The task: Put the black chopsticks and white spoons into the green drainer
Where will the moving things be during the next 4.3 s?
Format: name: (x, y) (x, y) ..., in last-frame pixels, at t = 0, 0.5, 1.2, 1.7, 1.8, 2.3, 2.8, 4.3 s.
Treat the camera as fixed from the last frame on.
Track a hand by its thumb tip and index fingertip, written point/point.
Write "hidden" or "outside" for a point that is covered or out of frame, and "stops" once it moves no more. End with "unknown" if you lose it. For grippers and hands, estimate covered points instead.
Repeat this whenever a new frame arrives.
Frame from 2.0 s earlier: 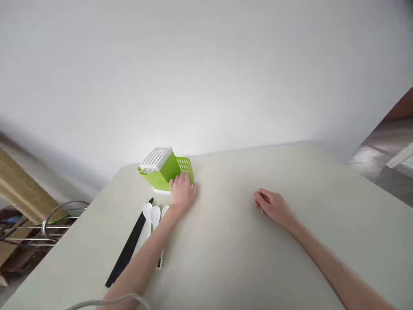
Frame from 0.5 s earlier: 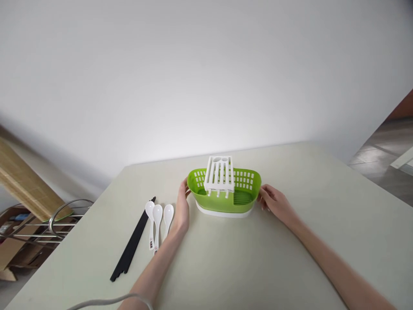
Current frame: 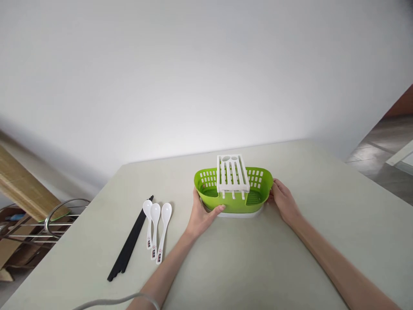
green drainer basket: (233, 189) (234, 168) stops
bunch of white spoons: (157, 229) (157, 229) (160, 232) (211, 226) (228, 224) (257, 228) stops
pair of black chopsticks: (128, 239) (128, 239) (128, 239) (128, 239) (128, 239) (128, 239) (130, 241) (205, 245)
pair of black chopsticks: (131, 239) (131, 239) (131, 239) (131, 239) (131, 239) (131, 239) (133, 240) (209, 243)
pair of black chopsticks: (134, 239) (134, 239) (134, 239) (134, 239) (134, 239) (134, 239) (136, 240) (214, 244)
left hand: (223, 205)/(204, 180) (226, 186)/(208, 169) (178, 230)/(172, 205) (219, 229)/(227, 207) (236, 231)/(246, 208) (243, 227)/(246, 207) (149, 226)/(145, 204) (195, 190)/(195, 185)
right hand: (267, 179)/(261, 185) (268, 181)/(268, 175) (261, 184)/(265, 180) stops

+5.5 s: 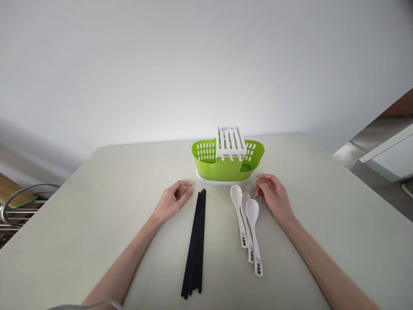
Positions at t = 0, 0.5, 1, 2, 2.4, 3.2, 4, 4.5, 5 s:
pair of black chopsticks: (191, 243) (191, 243) (189, 243) (184, 242) (182, 242) (176, 241) (157, 224) (155, 214) (141, 180)
left hand: (192, 191)/(192, 188) (197, 201)/(197, 189) (195, 202)/(197, 188) (192, 202)/(198, 190) (195, 203)/(196, 192) (190, 198)/(186, 200) (184, 198)/(184, 202) (182, 195)/(184, 198) (136, 179)/(154, 192)

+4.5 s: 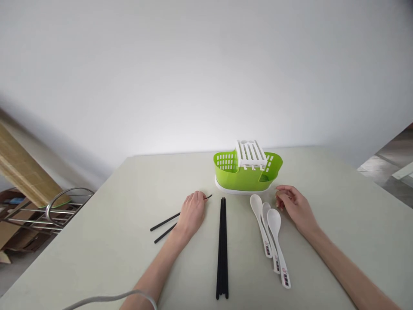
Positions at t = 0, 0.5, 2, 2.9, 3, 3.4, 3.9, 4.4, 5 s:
pair of black chopsticks: (180, 216) (179, 182) (242, 196) (232, 185) (237, 186) (225, 176) (219, 159) (215, 148) (215, 150)
left hand: (204, 200)/(206, 203) (181, 179)/(190, 191) (200, 150)/(211, 161) unknown
right hand: (277, 194)/(277, 191) (276, 195)/(275, 191) (268, 214)/(252, 223) (266, 208)/(249, 211) (266, 207)/(249, 211) (275, 206)/(255, 203) (286, 205)/(260, 203) (289, 202)/(263, 200) (290, 201)/(263, 200)

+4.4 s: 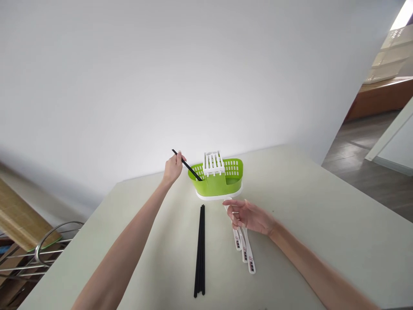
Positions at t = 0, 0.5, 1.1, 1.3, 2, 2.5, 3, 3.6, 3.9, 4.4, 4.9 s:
pair of black chopsticks: (199, 251) (199, 251) (199, 251) (199, 251) (199, 251) (198, 252) (195, 252) (193, 251) (176, 238) (167, 211) (158, 197)
left hand: (180, 151)/(186, 163) (187, 154)/(191, 163) (184, 189)/(184, 194) (190, 203)/(189, 203) (201, 218)/(199, 212) (199, 221)/(201, 212) (199, 222)/(200, 213) (194, 223)/(190, 223) (187, 218)/(186, 218) (181, 206)/(185, 206) (149, 192)/(150, 193)
right hand: (243, 201)/(225, 203) (244, 200)/(225, 204) (247, 190)/(240, 191) (256, 186)/(255, 189) (259, 187)/(261, 189) (259, 188)/(261, 190) stops

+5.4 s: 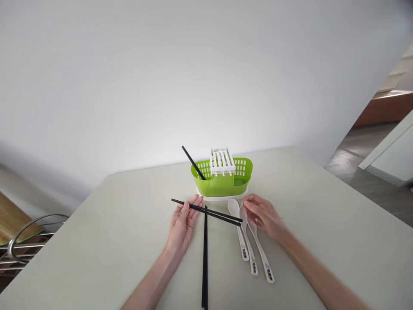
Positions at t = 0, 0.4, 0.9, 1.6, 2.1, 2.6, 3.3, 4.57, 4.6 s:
pair of black chopsticks: (207, 211) (203, 208) (201, 204) (201, 203) (202, 203) (196, 198) (179, 163) (193, 164) (193, 164)
left hand: (189, 200)/(189, 202) (189, 200)/(187, 207) (185, 199)/(190, 207) (183, 199)/(188, 206) (184, 199)/(188, 208) (174, 193)/(178, 196) (168, 151)/(168, 157) (199, 194)/(194, 201) (201, 198)/(196, 204)
right hand: (245, 202)/(244, 208) (235, 212)/(229, 212) (235, 210)/(233, 213) (234, 209)/(231, 212) (235, 210)/(231, 211) (234, 211)/(229, 206) (251, 194)/(247, 196) (260, 189)/(257, 196) (260, 189)/(258, 197)

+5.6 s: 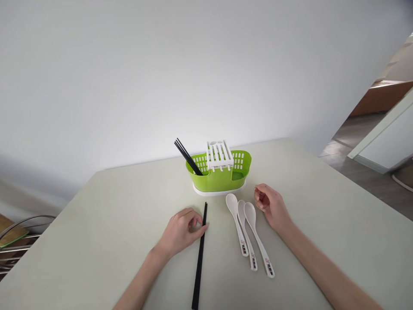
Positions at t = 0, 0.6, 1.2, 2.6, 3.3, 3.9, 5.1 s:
pair of black chopsticks: (200, 256) (186, 225) (184, 221) (186, 211) (208, 218) (200, 210) (204, 206)
left hand: (206, 226)/(198, 228) (196, 220)/(195, 223) (196, 216)/(194, 221) (182, 198)/(188, 206) (195, 212)/(203, 219) (192, 207)/(202, 205) (186, 205)/(194, 204)
right hand: (257, 186)/(257, 194) (257, 186)/(256, 194) (257, 187)/(256, 194) (255, 187)/(255, 196) (242, 205)/(235, 210) (238, 209)/(230, 211) (239, 205)/(234, 207)

